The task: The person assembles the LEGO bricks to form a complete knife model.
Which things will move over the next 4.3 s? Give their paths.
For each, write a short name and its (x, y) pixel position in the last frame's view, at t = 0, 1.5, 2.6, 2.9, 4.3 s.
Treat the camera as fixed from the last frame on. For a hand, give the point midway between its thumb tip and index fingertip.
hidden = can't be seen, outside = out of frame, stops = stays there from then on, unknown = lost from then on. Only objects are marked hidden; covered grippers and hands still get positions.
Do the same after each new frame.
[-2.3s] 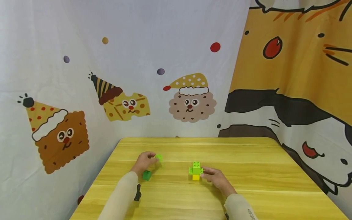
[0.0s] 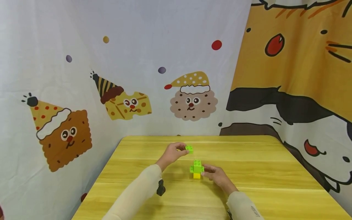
small lime green brick: (189, 149) (196, 159) stops
left hand: (190, 150) (196, 160) (199, 162) stops

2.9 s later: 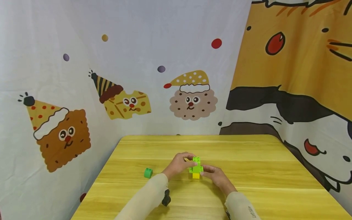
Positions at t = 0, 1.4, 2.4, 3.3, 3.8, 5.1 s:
dark green curved brick: (148, 173) (148, 173) (148, 173) (148, 173) (148, 173) (159, 174)
left hand: (198, 162) (199, 162) (197, 161) (167, 155) (148, 164) (156, 171)

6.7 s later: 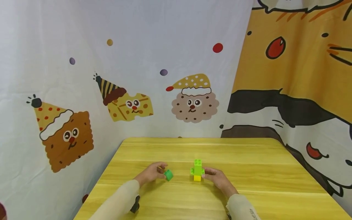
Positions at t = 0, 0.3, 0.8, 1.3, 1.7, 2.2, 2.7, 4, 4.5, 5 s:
dark green curved brick: (169, 175) (168, 175) (169, 176) (169, 175) (171, 168) (179, 158) (188, 153) (197, 159) stops
left hand: (168, 172) (169, 174) (170, 176) (169, 176) (172, 169) (179, 159) (189, 154) (198, 160) stops

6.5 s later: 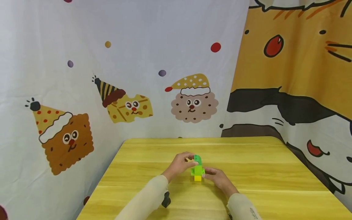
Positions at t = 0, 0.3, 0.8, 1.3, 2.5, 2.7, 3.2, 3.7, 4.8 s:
small lime green brick: (198, 167) (198, 167) (198, 167) (198, 167) (195, 164) (195, 164) (194, 163) (193, 161) (192, 166)
dark green curved brick: (197, 159) (198, 159) (197, 159) (198, 159) (194, 157) (194, 157) (194, 155) (193, 154) (192, 162)
left hand: (199, 161) (198, 159) (197, 159) (198, 159) (195, 155) (195, 155) (195, 158) (193, 158) (191, 165)
right hand: (203, 173) (203, 173) (203, 173) (203, 173) (201, 172) (200, 171) (200, 167) (199, 166) (197, 171)

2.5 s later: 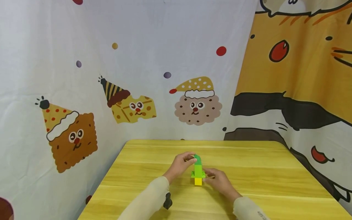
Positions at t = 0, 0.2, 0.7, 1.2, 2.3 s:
left hand: (198, 158) (198, 158) (198, 161) (195, 160) (194, 167)

